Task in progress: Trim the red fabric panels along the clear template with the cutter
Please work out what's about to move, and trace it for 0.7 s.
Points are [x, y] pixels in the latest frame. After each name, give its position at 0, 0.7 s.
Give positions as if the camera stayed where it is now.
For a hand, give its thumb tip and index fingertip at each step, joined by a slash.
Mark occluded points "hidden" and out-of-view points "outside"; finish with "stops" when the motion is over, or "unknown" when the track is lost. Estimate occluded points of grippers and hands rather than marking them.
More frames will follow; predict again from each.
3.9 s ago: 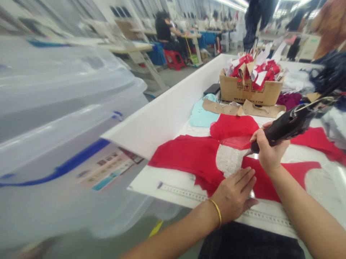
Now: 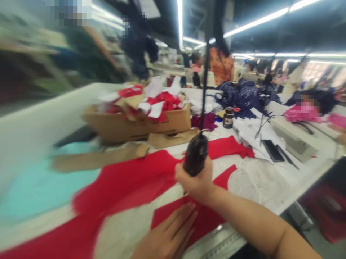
right hand: [175, 164]/[185, 158] [168, 169]/[174, 161]

